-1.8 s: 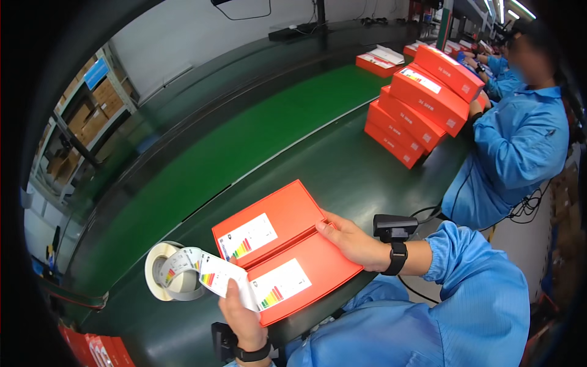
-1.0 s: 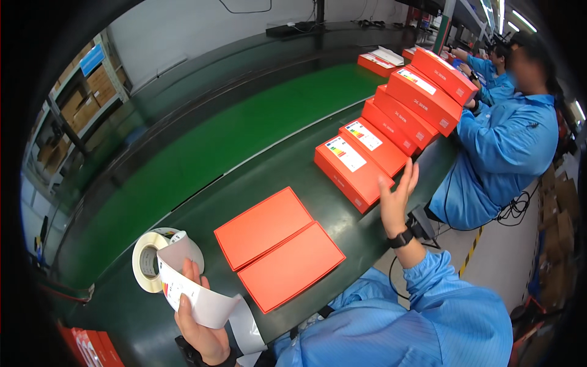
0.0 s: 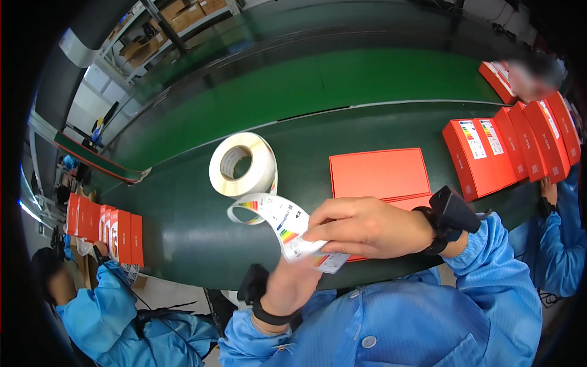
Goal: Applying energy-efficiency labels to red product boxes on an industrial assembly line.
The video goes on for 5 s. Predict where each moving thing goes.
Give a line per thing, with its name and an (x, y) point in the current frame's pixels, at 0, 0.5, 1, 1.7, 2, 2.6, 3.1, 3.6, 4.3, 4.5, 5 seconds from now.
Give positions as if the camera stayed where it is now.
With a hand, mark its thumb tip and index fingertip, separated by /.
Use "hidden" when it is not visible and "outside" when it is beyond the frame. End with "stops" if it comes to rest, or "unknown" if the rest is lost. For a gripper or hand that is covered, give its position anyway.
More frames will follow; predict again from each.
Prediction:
energy label sticker: (316, 252) (347, 207) (367, 175) (360, 177) stops
energy label sticker: (280, 216) (277, 198) (299, 201) (308, 208) (309, 209) (308, 207) (307, 209) (315, 214) (316, 262) (313, 263) (381, 228)
left hand: (309, 252)/(315, 219) (288, 202)/(311, 195) (312, 218)/(323, 206) (323, 223)/(332, 213) (324, 223)/(330, 210) (324, 224)/(329, 211) (323, 220)/(333, 211) (327, 229)/(332, 218) (290, 231)/(314, 216) (287, 229)/(312, 216) (294, 236)/(315, 240)
right hand: (328, 251)/(308, 232) (354, 241)/(343, 227) (359, 167)/(325, 143) (351, 170)/(315, 145) (352, 170)/(317, 145) (353, 170)/(319, 148) (344, 179)/(325, 154) (326, 217)/(314, 179) (325, 247)/(312, 233) (326, 245)/(315, 237) (372, 216)/(347, 191)

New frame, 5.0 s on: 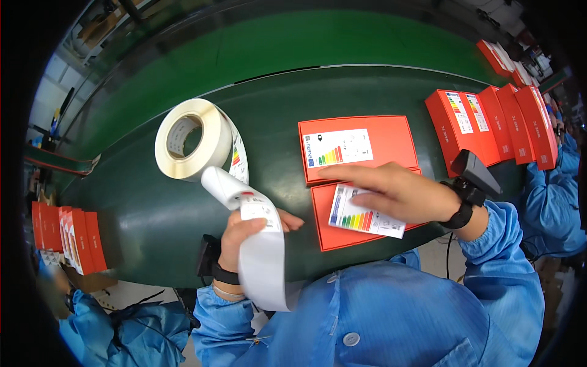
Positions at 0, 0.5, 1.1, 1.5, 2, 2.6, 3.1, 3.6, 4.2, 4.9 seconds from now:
pair of red boxes: (360, 170) (360, 170) (360, 170) (360, 170) (360, 170) (389, 178) (482, 126) (505, 144) stops
label roll with trailing strip: (194, 140) (194, 141) (193, 141) (193, 141) (194, 140) (194, 141) (197, 138) (199, 134) (196, 133) (177, 138)
energy label sticker: (338, 148) (338, 148) (338, 148) (338, 148) (338, 148) (350, 135) (490, 104) (503, 113) stops
energy label sticker: (367, 212) (344, 221) (343, 220) (328, 224) (350, 212) (350, 207) (461, 101) (484, 111) stops
left hand: (259, 225)/(285, 226) (276, 228)/(299, 238) (288, 235)/(315, 233) (298, 239)/(311, 232) (288, 238)/(305, 240) (290, 168)/(306, 144) (288, 173)/(308, 168) (300, 251)/(326, 210) (157, 354)/(154, 349) (240, 247)/(152, 252)
right hand: (354, 196)/(323, 167) (337, 208)/(297, 175) (340, 210)/(300, 171) (338, 216)/(302, 187) (390, 168)/(400, 128) (420, 167)/(412, 154) (498, 150)/(499, 152) (418, 153)/(435, 114) (232, 135)/(218, 137) (184, 178)/(176, 162)

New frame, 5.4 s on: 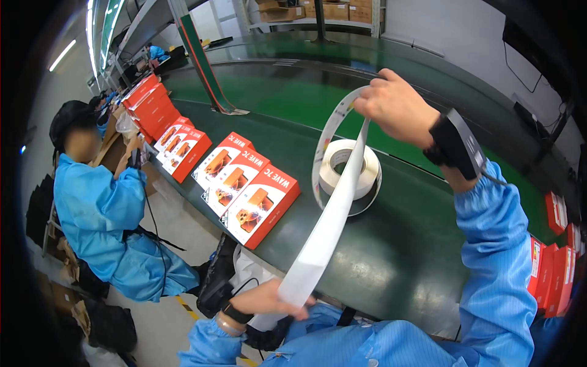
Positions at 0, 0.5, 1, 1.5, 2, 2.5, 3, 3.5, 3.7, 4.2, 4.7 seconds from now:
three red WAVE 7C boxes: (246, 186) (246, 186) (246, 186) (239, 191) (227, 135) (415, 257) (411, 249) (415, 250) (415, 254) (425, 233) (425, 233)
left hand: (301, 311)/(311, 301) (270, 318)/(282, 308) (207, 200)/(190, 179) (202, 179)/(202, 181) (81, 177)/(68, 146) (378, 308)/(401, 319) (366, 321)/(385, 314) (403, 213)/(378, 183) (393, 214)/(388, 201) (354, 264)/(350, 222) (318, 249)/(313, 250)
right hand: (376, 111)/(373, 110) (351, 107)/(333, 99) (273, 246)/(277, 232) (274, 201)/(266, 219) (391, 163)/(307, 170) (462, 193)/(450, 185) (458, 196)/(450, 190) (462, 235)/(461, 218) (462, 234)/(459, 222) (485, 242)/(481, 234) (446, 238)/(442, 231)

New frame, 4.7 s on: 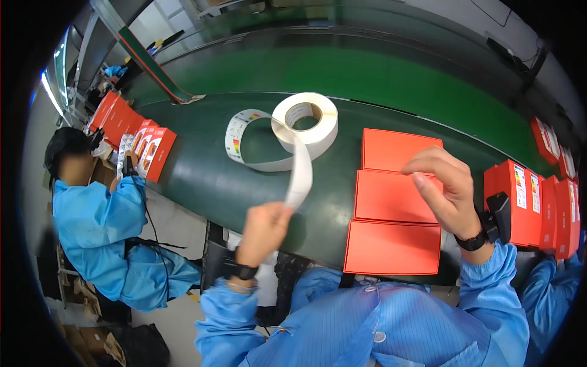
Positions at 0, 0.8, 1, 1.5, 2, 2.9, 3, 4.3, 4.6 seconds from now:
energy label sticker: hidden hidden hidden hidden hidden (174, 259) (175, 270) (276, 244) (273, 203)
left hand: (291, 210)/(288, 212) (176, 244)/(149, 193) (154, 244)/(149, 212) (124, 225)/(157, 225) (166, 267)/(182, 278) (174, 275)/(163, 263) (155, 271)/(142, 260) (296, 270)/(315, 249) (226, 270)/(227, 208)
right hand: (419, 174)/(413, 167) (219, 151)/(206, 145) (216, 167)/(207, 160) (217, 247)/(197, 219) (271, 274)/(281, 240) (275, 202)/(278, 182) (277, 266)/(294, 236) (282, 220)/(289, 213) (293, 179)/(298, 170)

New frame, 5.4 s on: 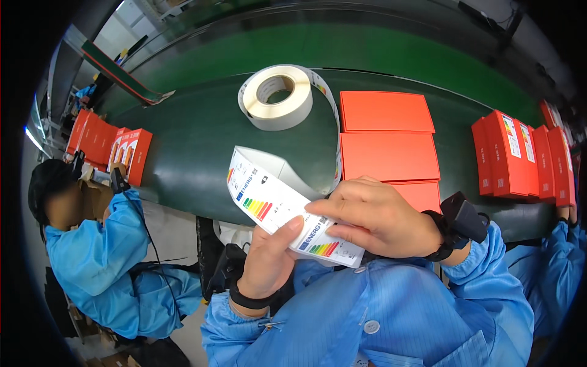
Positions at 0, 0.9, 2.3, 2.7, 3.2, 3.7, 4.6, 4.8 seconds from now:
label roll with trailing strip: (277, 97) (288, 96) (279, 98) (279, 97) (281, 98) (282, 95) (287, 87) (283, 91)
energy label sticker: (330, 244) (406, 207) (365, 216) (350, 216) (376, 212) stops
energy label sticker: (271, 204) (226, 193) (303, 250) (303, 248) (313, 240) (310, 243) (325, 209) (413, 154)
energy label sticker: hidden hidden (267, 201) (272, 199) (281, 185) (281, 222) (302, 163) (294, 157)
left hand: (293, 222)/(302, 200) (249, 218)/(258, 204) (329, 255)/(331, 255) (326, 257)/(341, 241) (329, 252)/(341, 239) (321, 258)/(331, 236) (297, 177)/(322, 165) (244, 136)/(272, 121)
right hand: (335, 230)/(316, 210) (401, 195)/(377, 169) (365, 210)/(333, 173) (360, 214)/(329, 185) (396, 190)/(391, 158) (330, 244)/(315, 210) (347, 219)/(332, 209) (424, 158)/(413, 144)

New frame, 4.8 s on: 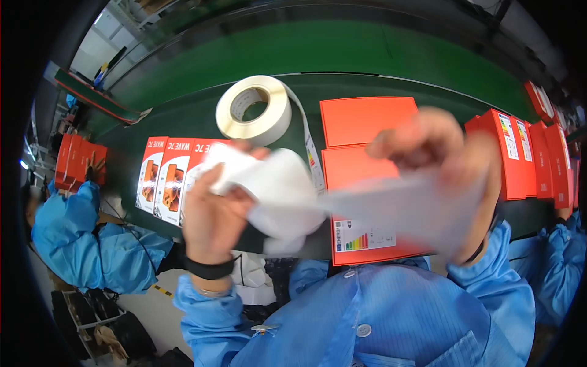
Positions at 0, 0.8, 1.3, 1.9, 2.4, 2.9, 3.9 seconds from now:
label roll with trailing strip: (254, 110) (254, 100) (254, 100) (252, 104) (249, 99) (252, 91) (256, 97)
energy label sticker: (404, 206) (354, 174) (352, 175) (363, 170) stops
energy label sticker: (272, 185) (236, 152) (245, 153) (299, 170) (289, 215) (300, 208) (358, 119)
left hand: (215, 168)/(245, 144) (254, 177)/(268, 166) (265, 181)/(280, 169) (314, 194)/(323, 190) (310, 226)/(315, 194) (258, 152)/(292, 136) (293, 139)/(311, 140)
right hand: (418, 211)/(404, 191) (350, 167)/(317, 128) (349, 167)/(313, 134) (383, 144)/(375, 112) (310, 204)/(291, 181) (310, 188)/(295, 170) (343, 106)/(311, 81)

